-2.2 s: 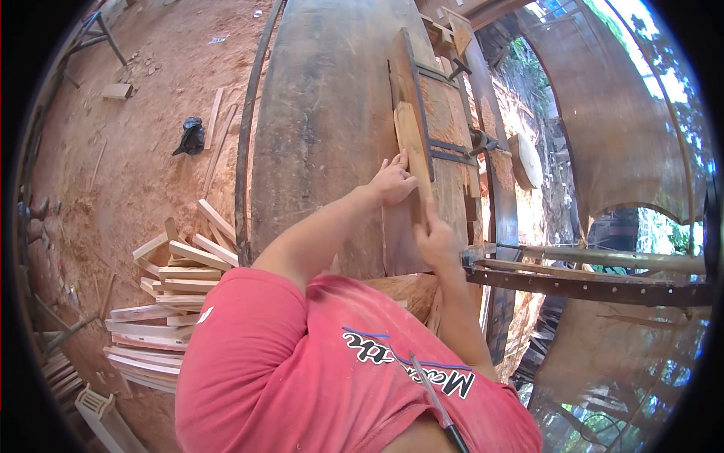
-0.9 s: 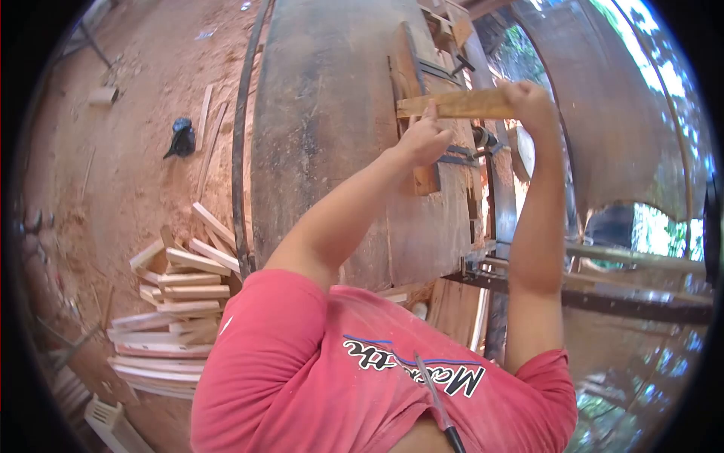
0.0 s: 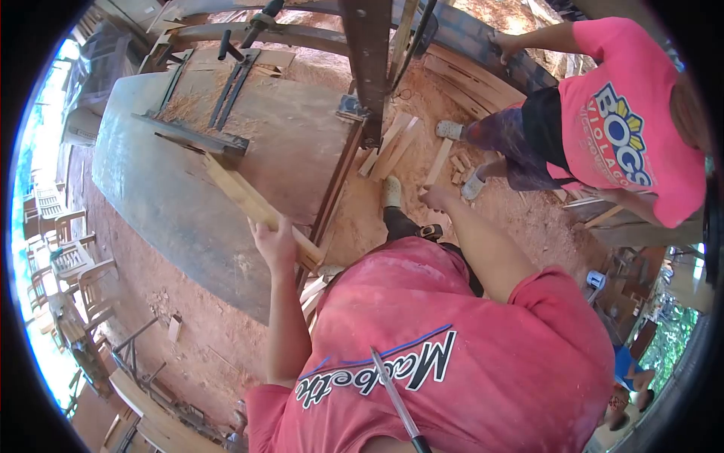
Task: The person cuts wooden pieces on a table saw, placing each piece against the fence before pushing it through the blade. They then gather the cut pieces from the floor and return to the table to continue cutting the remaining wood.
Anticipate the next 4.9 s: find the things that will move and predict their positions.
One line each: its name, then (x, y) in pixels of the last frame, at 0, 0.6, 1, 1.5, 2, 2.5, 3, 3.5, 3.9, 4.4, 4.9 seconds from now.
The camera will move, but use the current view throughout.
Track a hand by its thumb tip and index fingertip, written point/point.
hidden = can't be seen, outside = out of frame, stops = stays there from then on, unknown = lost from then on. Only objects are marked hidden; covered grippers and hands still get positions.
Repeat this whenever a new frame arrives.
yellowish wooden piece: (260, 211) (284, 354) (373, 353) hidden hidden hidden hidden hidden hidden hidden hidden
pale wooden piece: (384, 144) (384, 144) (384, 144) (384, 144) (384, 144) (381, 150) (400, 165) (426, 248) (411, 300) (359, 365) (378, 377)
bunch of wooden pieces: (438, 162) (438, 162) (438, 162) (438, 162) (438, 162) (424, 164) (419, 168) (447, 250) (454, 276) (443, 275) (443, 289)
left hand: (285, 220)/(275, 218) (300, 340)/(296, 342) (363, 351)/(364, 348) (387, 295)/(377, 296) (378, 165)/(365, 156) (382, 163)/(371, 165) (407, 183)/(405, 185) (430, 252)/(436, 256) (398, 300)/(410, 293) (363, 346)/(367, 334) (379, 380)/(381, 365)
right hand: (415, 200)/(421, 186) (424, 252)/(423, 237) (448, 240)/(449, 230) (451, 224)/(449, 226) (425, 187)/(433, 190) (412, 176)/(415, 171) (421, 178)/(413, 182) (446, 259)/(442, 253) (436, 264)/(437, 265) (435, 266)/(436, 257) (436, 292)/(435, 290)

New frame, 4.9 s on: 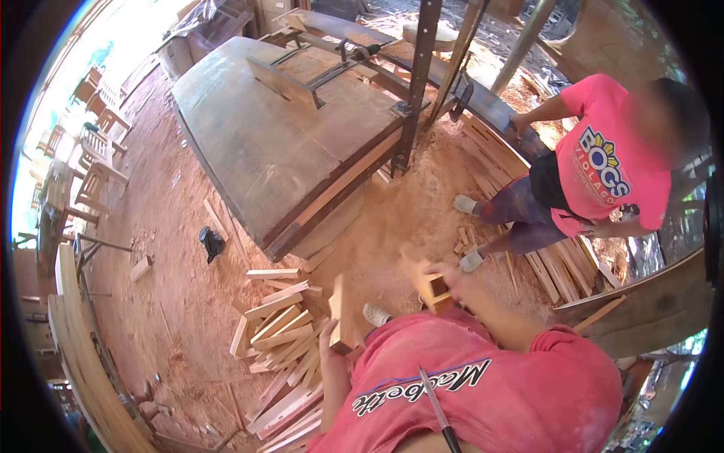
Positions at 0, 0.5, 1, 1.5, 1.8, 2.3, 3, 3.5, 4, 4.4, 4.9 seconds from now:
pale wooden piece: (340, 314) (215, 272) (317, 59) (324, 87) (311, 102) (291, 119) (323, 116) (319, 115) (311, 109) (309, 107) (305, 101)
bunch of wooden pieces: (428, 283) (418, 141) (351, 96) (353, 100) (354, 97) (343, 87) stops
left hand: (337, 328)/(344, 323) (247, 296)/(224, 292) (322, 92)/(306, 94) (342, 118)/(331, 123) (326, 151)/(325, 156) (290, 182)/(290, 178) (241, 138)/(239, 140) (314, 112)/(318, 123) (307, 105)/(312, 116) (304, 104)/(310, 113) (297, 101)/(306, 107)
right hand: (423, 270)/(421, 277) (465, 186)/(441, 152) (366, 97)/(368, 87) (363, 114)/(367, 87) (357, 128)/(365, 98) (344, 86)/(347, 65) (358, 138)/(356, 124) (349, 146)/(342, 125) (334, 133)/(327, 115) (332, 131)/(324, 113) (326, 120)/(320, 104)

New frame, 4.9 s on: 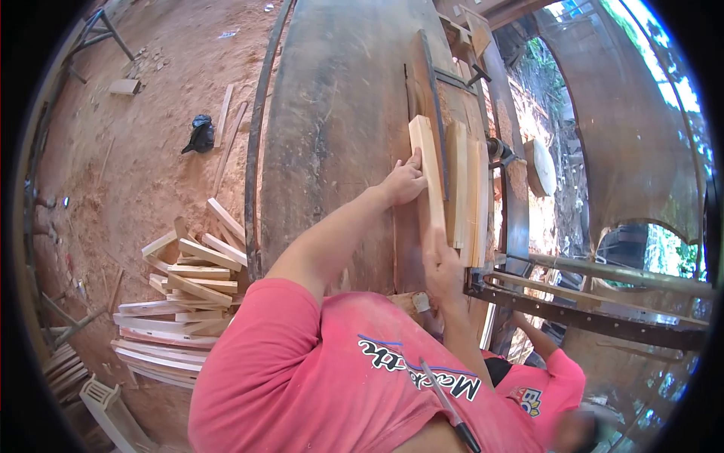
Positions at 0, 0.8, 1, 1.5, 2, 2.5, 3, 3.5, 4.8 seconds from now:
pale wooden piece: (429, 183) (468, 101) (467, 95) (449, 233) (434, 210) (425, 212) (425, 194) (424, 189) (468, 92)
left hand: (424, 179)/(421, 183) (441, 132)/(440, 138) (443, 129)/(440, 132) (438, 237)/(449, 217) (435, 221)/(432, 206) (428, 216)/(418, 217) (428, 199)/(422, 198) (427, 194)/(421, 194) (453, 109)/(431, 100)
right hand: (429, 253)/(442, 228) (504, 64)/(512, 78) (503, 48)/(510, 62) (459, 295)/(478, 279) (423, 273)/(432, 261) (420, 282)/(434, 253) (421, 264)/(434, 236) (420, 259)/(433, 230) (507, 51)/(509, 59)

